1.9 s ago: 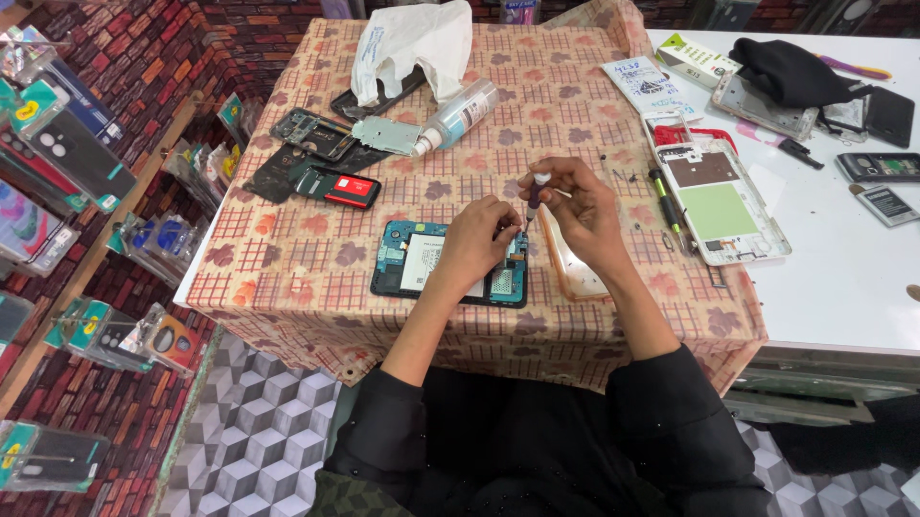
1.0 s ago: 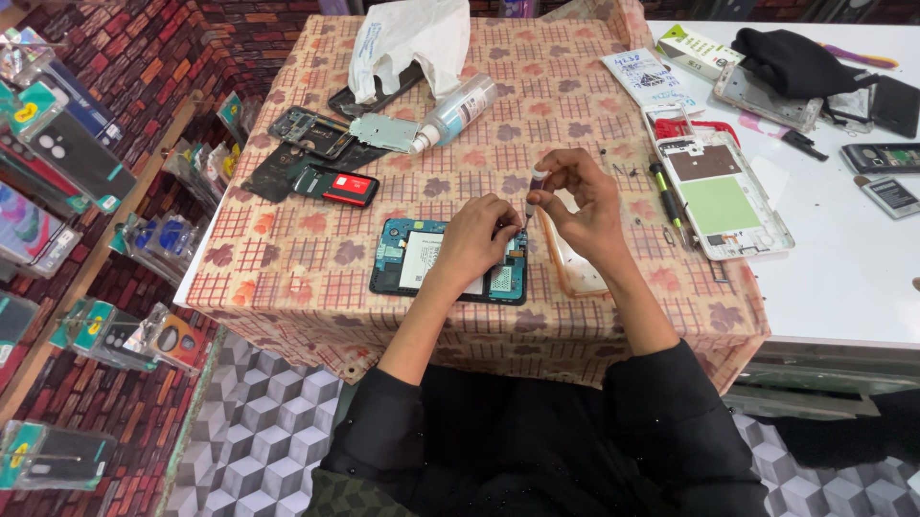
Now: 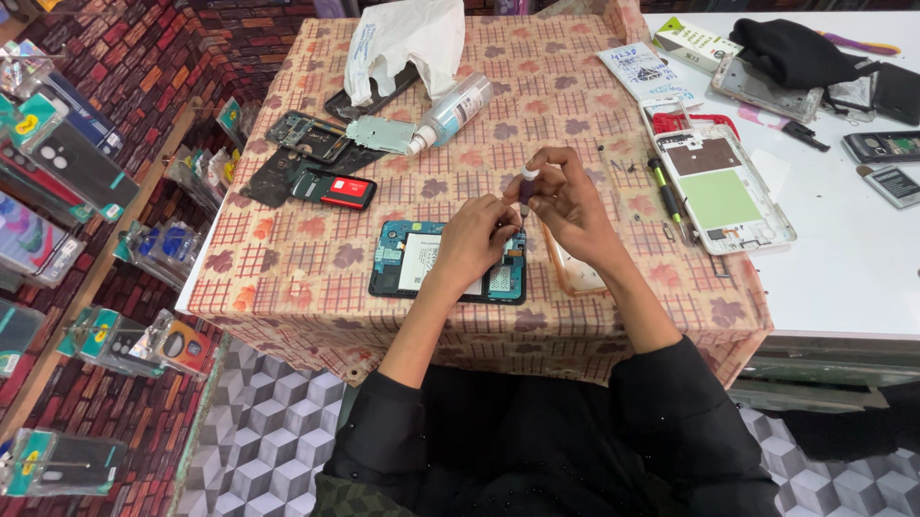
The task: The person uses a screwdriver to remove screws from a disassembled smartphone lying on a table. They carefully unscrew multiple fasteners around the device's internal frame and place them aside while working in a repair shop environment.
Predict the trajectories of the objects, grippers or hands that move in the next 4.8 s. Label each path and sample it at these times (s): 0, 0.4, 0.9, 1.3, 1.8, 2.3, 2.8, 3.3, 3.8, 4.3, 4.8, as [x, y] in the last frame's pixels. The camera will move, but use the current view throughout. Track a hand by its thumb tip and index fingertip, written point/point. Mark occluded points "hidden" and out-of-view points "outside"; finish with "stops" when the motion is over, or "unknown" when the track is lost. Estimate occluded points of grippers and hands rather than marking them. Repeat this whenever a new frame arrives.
purple-handled screwdriver: [525, 195] [558, 174] [565, 173] [565, 174] [568, 173] [565, 173] [572, 169] [608, 154] [640, 151] [638, 151] [632, 152]
left hand: [513, 230]/[512, 221] [511, 234]/[510, 226] [505, 232]/[522, 215] [515, 231]/[518, 221] [510, 245]/[518, 228] [514, 237]/[518, 231] [515, 225]/[521, 212] [527, 220]/[531, 210] [577, 228]/[577, 217] [571, 234]/[573, 224] [564, 236]/[571, 227]
right hand: [530, 207]/[534, 168] [553, 167]/[592, 132] [559, 167]/[599, 130] [562, 166]/[601, 131] [564, 167]/[602, 131] [560, 167]/[599, 132] [570, 164]/[615, 128] [618, 141]/[672, 122] [653, 140]/[701, 132] [642, 140]/[692, 127] [636, 141]/[686, 125]

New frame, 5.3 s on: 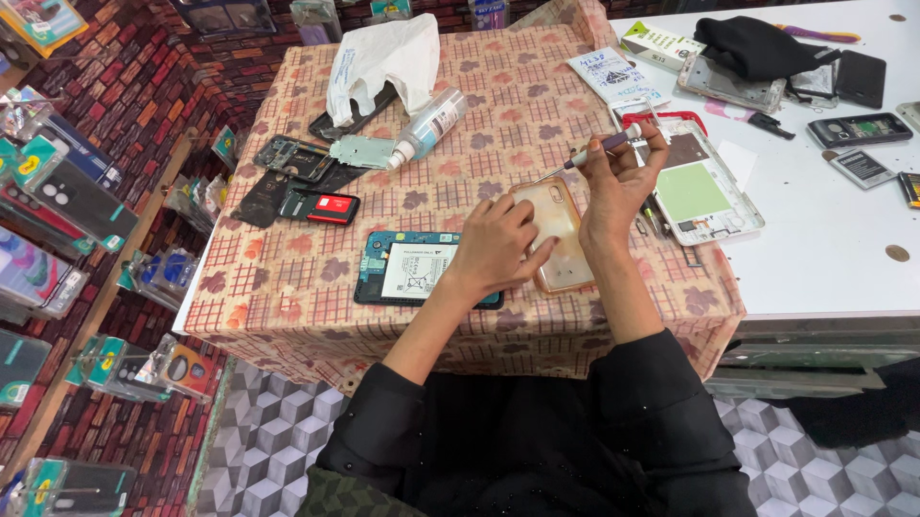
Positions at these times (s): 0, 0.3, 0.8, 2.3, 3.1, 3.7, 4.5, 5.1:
purple-handled screwdriver: [591, 154] [589, 154] [585, 156] [567, 162] [561, 165] stops
opened smartphone with blue frame and white battery: [430, 270] [430, 270] [430, 270] [430, 270] [448, 260] [441, 253] [441, 253] [448, 259]
left hand: [546, 244]/[522, 246] [509, 221]/[506, 231] [485, 214]/[494, 220] [483, 240]/[491, 234] [517, 273]/[491, 203] [518, 268]/[489, 200] [517, 269]/[489, 212] [517, 275]/[487, 217]
right hand: [592, 143]/[638, 125] [591, 143]/[635, 126] [589, 143]/[634, 125] [563, 151]/[610, 126] [558, 153]/[603, 126] stops

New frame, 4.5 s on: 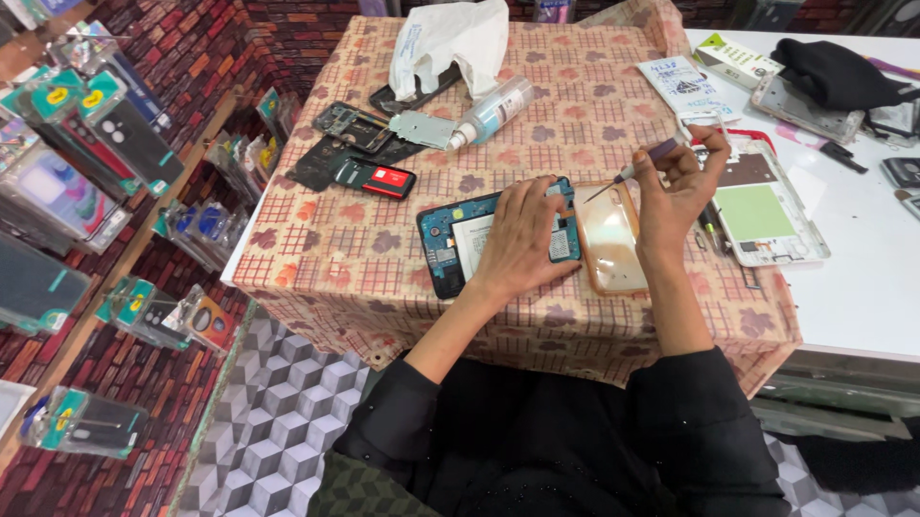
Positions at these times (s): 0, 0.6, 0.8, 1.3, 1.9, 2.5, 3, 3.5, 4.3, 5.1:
purple-handled screwdriver: [638, 165] [639, 167] [633, 168] [616, 178] [583, 184] [645, 210] [632, 232] [631, 232] [635, 231] [603, 231]
left hand: [575, 264]/[560, 203] [575, 271]/[552, 208] [579, 266]/[556, 211] [535, 228]/[548, 204] [553, 242]/[552, 225] [556, 246]/[550, 219] [558, 256]/[551, 228] [560, 264]/[552, 229] [562, 264]/[557, 232] [560, 264]/[560, 255]
right hand: [636, 153]/[690, 131] [635, 154]/[688, 131] [628, 157]/[680, 130] [609, 167]/[646, 136] [569, 187]/[585, 149] [638, 207]/[695, 170] [631, 233]/[673, 197] [630, 233]/[671, 196] [634, 230]/[678, 195] [600, 229]/[644, 196]

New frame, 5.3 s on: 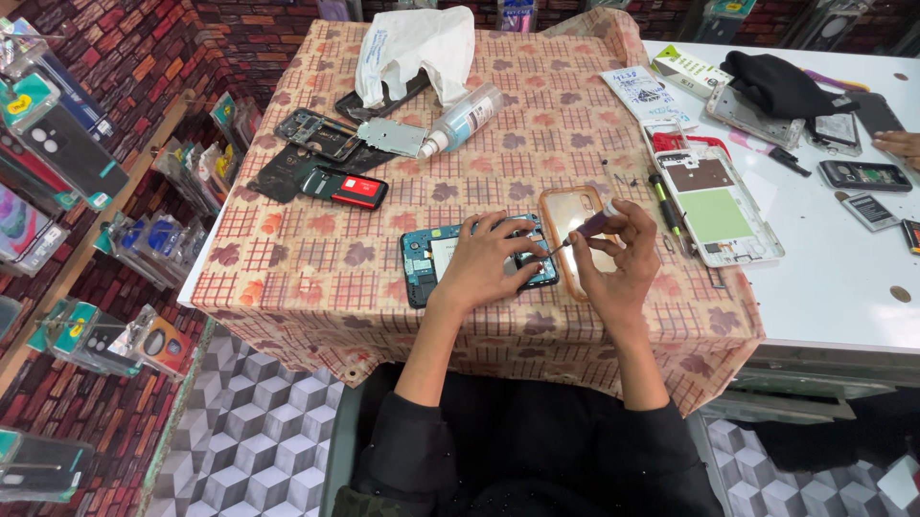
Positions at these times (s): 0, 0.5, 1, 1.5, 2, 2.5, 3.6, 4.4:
right hand: [574, 234]/[617, 201] [576, 233]/[619, 199] [577, 231]/[621, 200] [577, 232]/[621, 199] [580, 233]/[626, 200] [579, 233]/[626, 200] [586, 230]/[632, 197] [588, 234]/[636, 202]

